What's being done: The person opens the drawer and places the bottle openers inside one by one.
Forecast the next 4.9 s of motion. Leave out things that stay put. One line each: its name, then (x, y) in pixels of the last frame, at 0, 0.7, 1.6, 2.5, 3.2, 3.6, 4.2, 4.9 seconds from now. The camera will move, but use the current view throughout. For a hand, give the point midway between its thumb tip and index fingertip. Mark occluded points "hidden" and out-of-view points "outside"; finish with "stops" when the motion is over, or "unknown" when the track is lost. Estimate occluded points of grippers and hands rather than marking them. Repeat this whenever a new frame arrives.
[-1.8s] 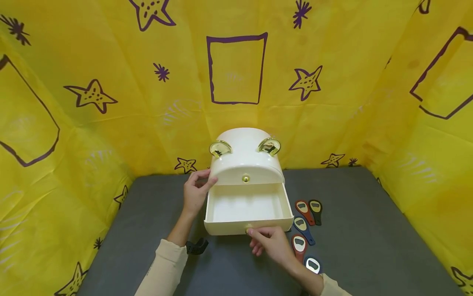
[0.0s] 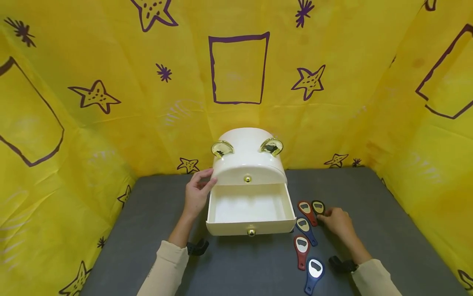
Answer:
black bottle opener: (319, 210) (319, 210) (318, 212) (302, 179) (247, 192) (231, 204) (227, 205) (227, 209)
right hand: (321, 219) (323, 221) (322, 220) (307, 188) (253, 202) (238, 211) (234, 212) (225, 205)

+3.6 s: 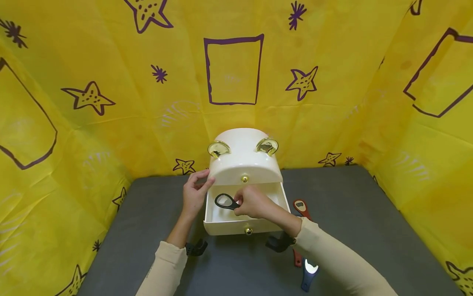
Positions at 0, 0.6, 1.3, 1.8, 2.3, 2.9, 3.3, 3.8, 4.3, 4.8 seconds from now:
right hand: (235, 210) (231, 212) (222, 204) (259, 188) (289, 181) (296, 206) (300, 211) stops

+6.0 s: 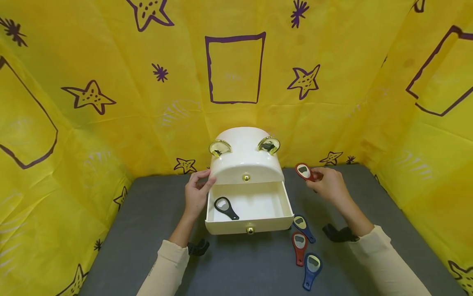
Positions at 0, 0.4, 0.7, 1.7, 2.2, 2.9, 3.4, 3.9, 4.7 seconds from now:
red bottle opener: (307, 173) (299, 166) (295, 164) (255, 182) (243, 196) (246, 205) stops
right hand: (308, 179) (302, 172) (297, 169) (257, 188) (246, 203) (251, 212) (248, 207) (273, 193) (296, 212)

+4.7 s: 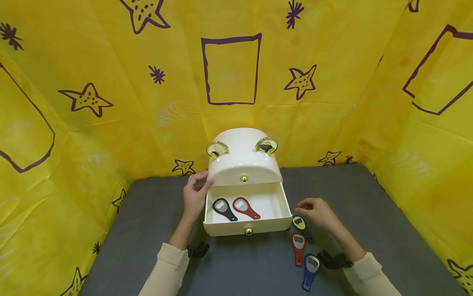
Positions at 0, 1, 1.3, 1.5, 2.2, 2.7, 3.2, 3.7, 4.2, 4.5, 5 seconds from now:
blue bottle opener: (302, 227) (298, 221) (298, 221) (298, 220) (302, 215) (304, 203) (301, 188) (284, 184) (263, 192) (260, 196) (259, 205)
right hand: (295, 212) (297, 227) (298, 229) (298, 229) (300, 222) (301, 203) (297, 186) (280, 183) (258, 193) (254, 200) (259, 210)

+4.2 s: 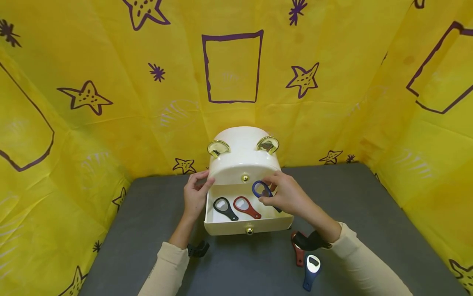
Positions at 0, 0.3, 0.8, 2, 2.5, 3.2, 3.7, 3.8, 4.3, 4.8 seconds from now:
white rectangular middle drawer with gold knob: (248, 215) (248, 215) (248, 215) (248, 215) (248, 215) (248, 215) (248, 215) (248, 215) (248, 205) (245, 193)
blue bottle opener: (265, 193) (262, 197) (261, 206) (264, 205) (264, 205) (264, 205) (264, 205) (264, 205) (264, 205) hidden
right hand: (259, 193) (256, 200) (260, 210) (258, 203) (261, 210) (250, 255) (243, 243) (242, 242) (242, 223) (238, 203)

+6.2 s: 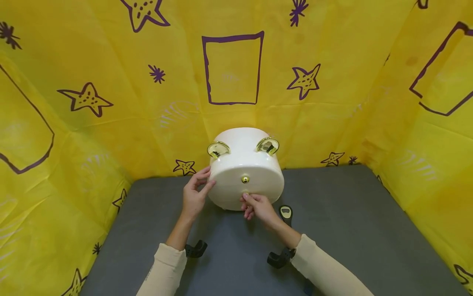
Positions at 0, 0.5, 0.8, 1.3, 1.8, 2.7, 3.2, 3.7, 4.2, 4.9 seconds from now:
white curved bottom drawer with gold knob: (239, 206) (239, 206) (239, 206) (245, 206) (246, 208) (248, 223) stops
right hand: (238, 200) (241, 204) (246, 212) (242, 212) (242, 217) (244, 247) (244, 249) (255, 254) (286, 252) (305, 263)

